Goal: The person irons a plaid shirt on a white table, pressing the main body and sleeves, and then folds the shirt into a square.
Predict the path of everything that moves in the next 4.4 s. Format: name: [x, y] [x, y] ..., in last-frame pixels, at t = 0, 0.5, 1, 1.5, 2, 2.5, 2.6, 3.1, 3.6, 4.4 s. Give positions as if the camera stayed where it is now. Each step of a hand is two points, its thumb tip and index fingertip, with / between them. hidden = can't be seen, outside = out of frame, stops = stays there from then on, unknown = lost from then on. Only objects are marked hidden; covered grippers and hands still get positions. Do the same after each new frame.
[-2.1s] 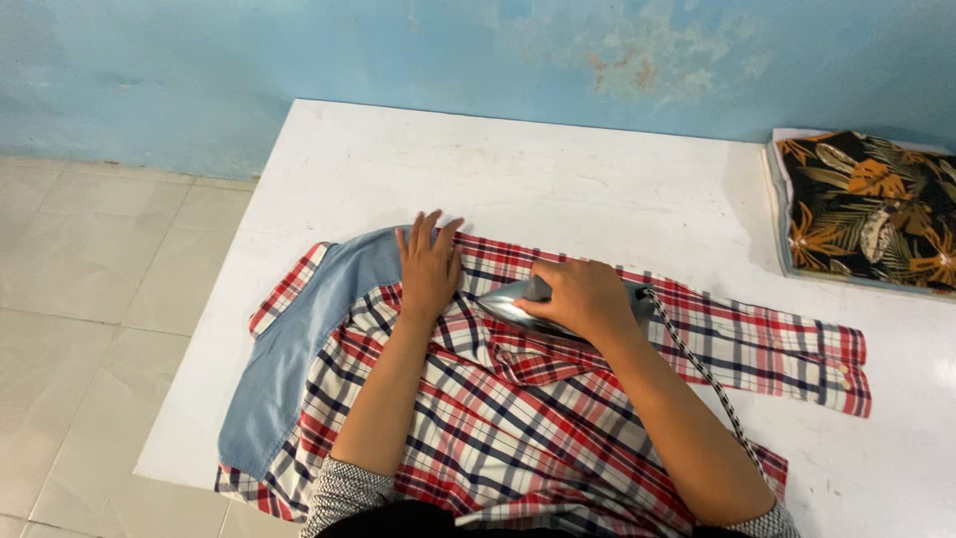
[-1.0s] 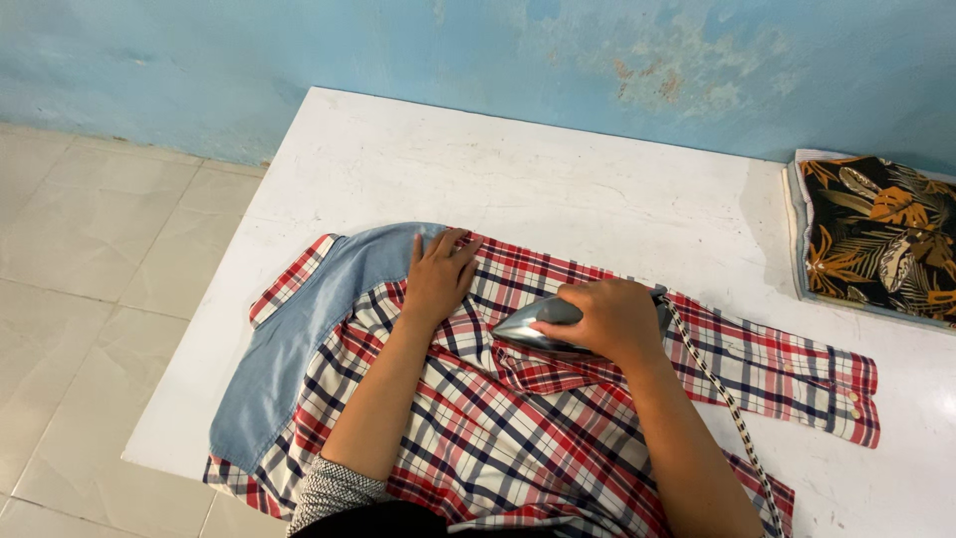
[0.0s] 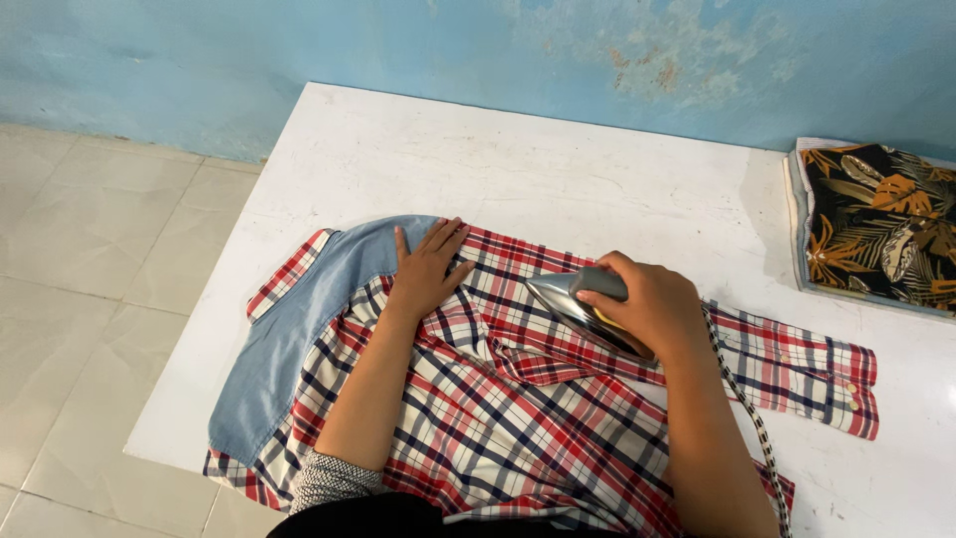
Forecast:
grey clothes iron: [600, 309] [600, 301] [596, 307] [592, 310] [581, 312] [580, 312] [602, 303] [622, 300] [619, 300] [576, 318]
left hand: [472, 263]/[464, 231] [475, 266]/[473, 236] [471, 284]/[473, 237] [505, 338]/[494, 243] [493, 351]/[491, 248] stops
right hand: [574, 295]/[593, 276] [577, 284]/[591, 262] [569, 298]/[579, 271] [570, 302]/[583, 274] [558, 309]/[567, 281] [557, 309]/[565, 282] [581, 295]/[587, 271] [599, 282]/[614, 260] [592, 289]/[606, 266] [551, 311]/[561, 283]

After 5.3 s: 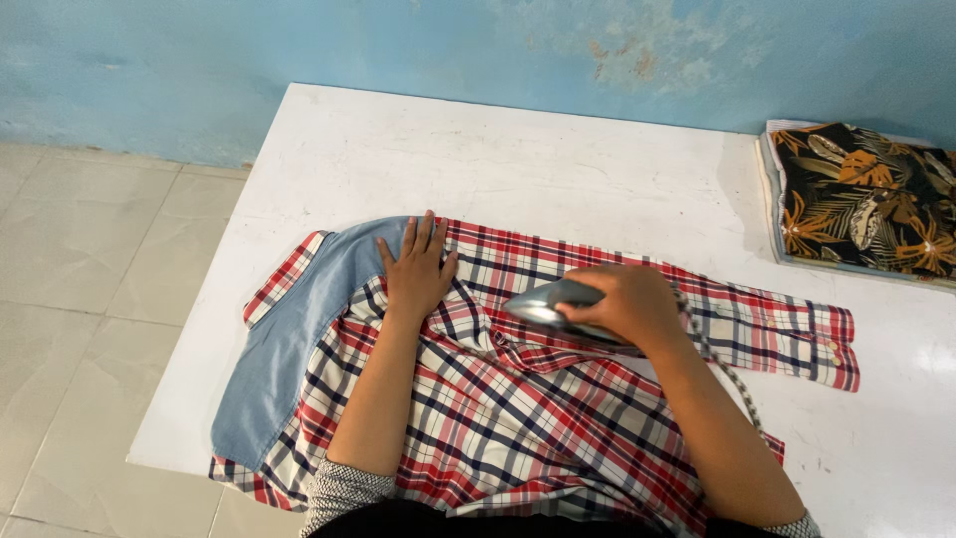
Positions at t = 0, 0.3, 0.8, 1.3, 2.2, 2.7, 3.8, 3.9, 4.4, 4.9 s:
grey clothes iron: [583, 309] [570, 301] [572, 295] [582, 301] [567, 307] [543, 287] [516, 269] [505, 258] [527, 267] [507, 255]
left hand: [453, 254]/[442, 221] [448, 253]/[439, 220] [444, 253]/[437, 218] [444, 253]/[438, 219] [442, 252]/[435, 219] [441, 253]/[438, 219] [435, 248]/[424, 215] [434, 248]/[423, 214] [434, 249]/[430, 215] [429, 245]/[421, 212]
right hand: [558, 313]/[566, 284] [543, 298]/[553, 267] [547, 290]/[561, 263] [557, 295]/[570, 268] [541, 305]/[548, 280] [517, 278]/[533, 252] [491, 251]/[514, 233] [483, 238]/[511, 222] [503, 249]/[527, 231] [482, 236]/[505, 218]

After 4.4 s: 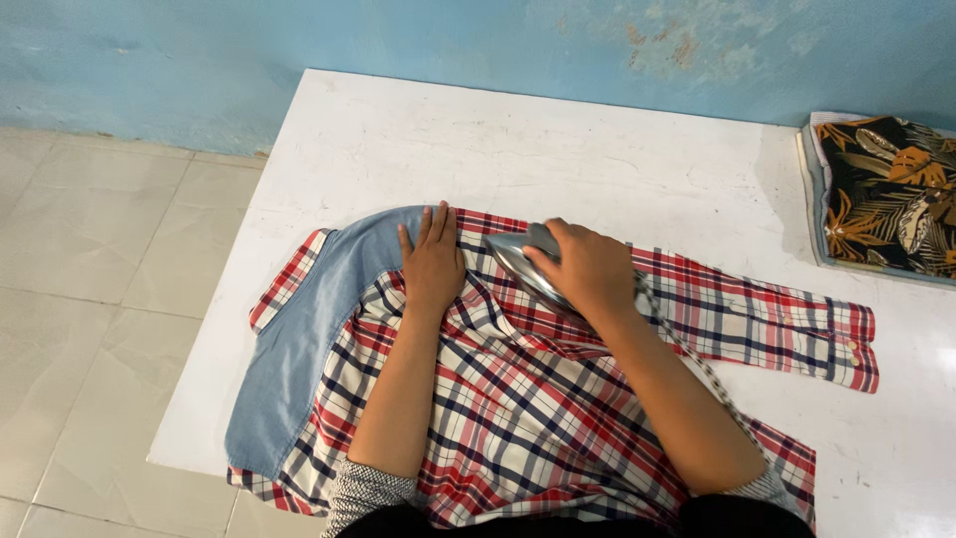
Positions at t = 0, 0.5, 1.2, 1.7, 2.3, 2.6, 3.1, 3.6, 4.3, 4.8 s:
grey clothes iron: [550, 269] [530, 256] [613, 313] [614, 290] [599, 276] [628, 279] [648, 285] [637, 293] [635, 296] [756, 319]
left hand: [453, 246]/[449, 211] [448, 243]/[440, 208] [448, 243]/[454, 211] [516, 327]/[492, 233] [505, 327]/[480, 230] [554, 305]/[514, 219] [545, 319]/[516, 232] [543, 320]/[512, 230] [540, 318]/[510, 231] [537, 314]/[506, 227]
right hand: [525, 250]/[551, 231] [503, 235]/[528, 217] [591, 311]/[596, 282] [588, 278]/[606, 249] [575, 254]/[591, 234] [603, 258]/[617, 239] [621, 269]/[641, 248] [613, 283]/[630, 255] [610, 277]/[632, 253] [748, 284]/[786, 288]

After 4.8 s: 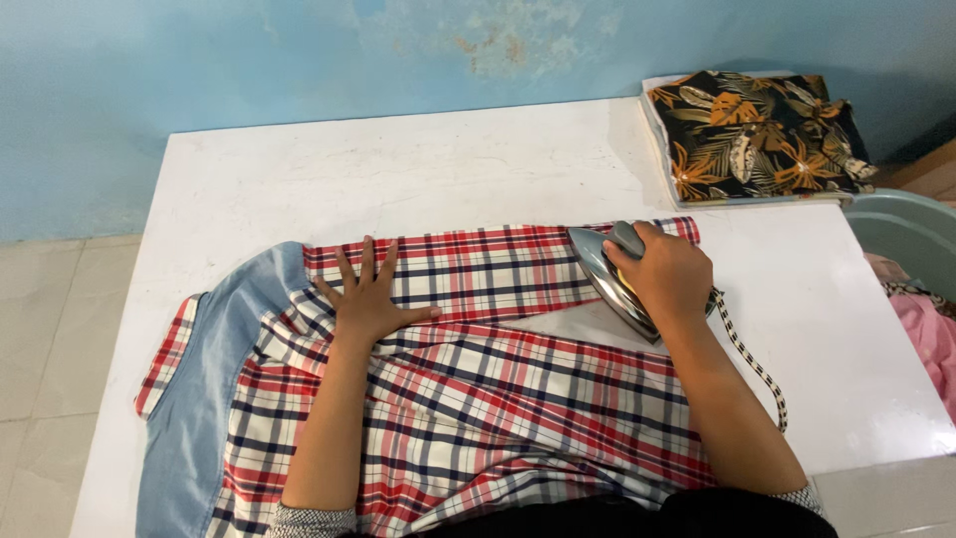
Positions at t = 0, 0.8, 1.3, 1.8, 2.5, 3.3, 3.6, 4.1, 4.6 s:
grey clothes iron: [627, 273] [802, 250] [810, 246] [815, 256] stops
plaid shirt with blue yoke: [426, 396] [426, 396] [420, 384] [454, 365] [479, 300] [475, 250] [464, 244] [446, 240] [444, 238]
left hand: [441, 319]/[394, 244] [580, 342]/[572, 278] [481, 304]/[451, 250] [335, 313]/[312, 283] [380, 267]/[339, 230] [361, 293]/[355, 281] [304, 351]/[319, 331] [331, 317]/[324, 303] [325, 307]/[312, 293]
right hand: [606, 245]/[639, 240] [879, 273]/[878, 262] [763, 265]/[779, 251] [589, 294]/[613, 247] [570, 249]/[596, 186] [521, 310]/[515, 275] [495, 288]/[494, 284] [438, 382]/[407, 383] [432, 271]/[393, 238]

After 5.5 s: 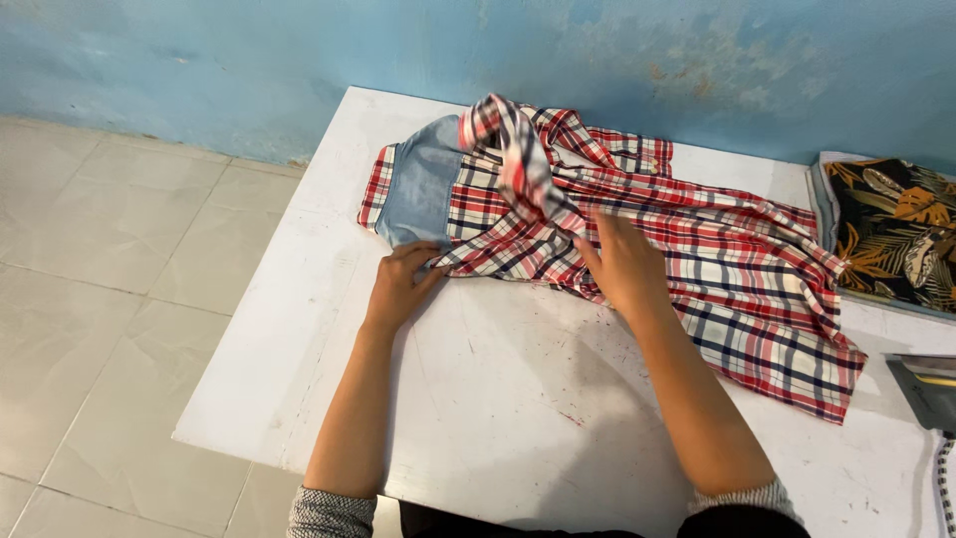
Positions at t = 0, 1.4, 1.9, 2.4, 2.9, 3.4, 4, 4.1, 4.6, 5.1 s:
plaid shirt with blue yoke: [597, 239] [575, 248] [570, 251] [557, 279] [558, 273] [564, 273] [565, 267] [564, 266] [568, 273] [579, 288]
left hand: [444, 268]/[438, 252] [363, 260]/[354, 264] [484, 286]/[473, 253] [444, 300]/[442, 258] [542, 329]/[534, 320] [549, 339]/[551, 307] [568, 349]/[570, 309] [568, 349]/[564, 296] [568, 366]/[565, 298] [587, 398]/[582, 325]
right hand: [570, 236]/[592, 202] [543, 284]/[566, 274] [560, 295]/[574, 280] [759, 396]/[777, 364] [774, 420]/[779, 389] [795, 368]/[801, 370] [818, 347]/[824, 344] [799, 348]/[804, 349] [576, 349]/[596, 308] [738, 405]/[779, 367]

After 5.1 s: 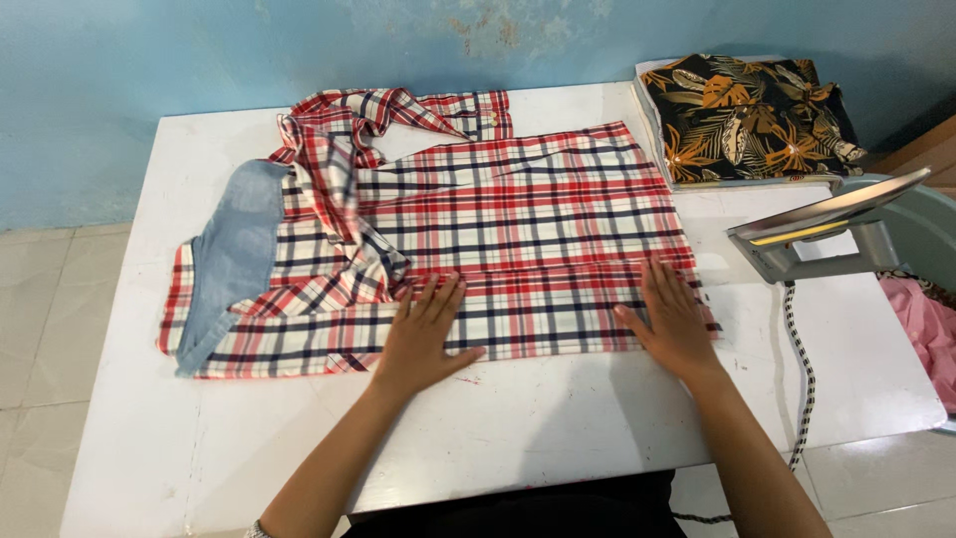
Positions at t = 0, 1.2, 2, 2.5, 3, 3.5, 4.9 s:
plaid shirt with blue yoke: [448, 251] [438, 250] [431, 253] [430, 261] [446, 259] stops
left hand: [483, 350]/[459, 285] [332, 310]/[286, 274] [267, 297]/[259, 284] [311, 359]/[286, 364] [413, 343]/[390, 279] [411, 345]/[395, 286] [215, 377]/[196, 369]
right hand: [619, 309]/[646, 264] [372, 178]/[362, 169] [411, 174]/[404, 167] [496, 338]/[503, 303] [483, 195]/[490, 187] [693, 259]/[698, 252] [430, 308]/[421, 270]

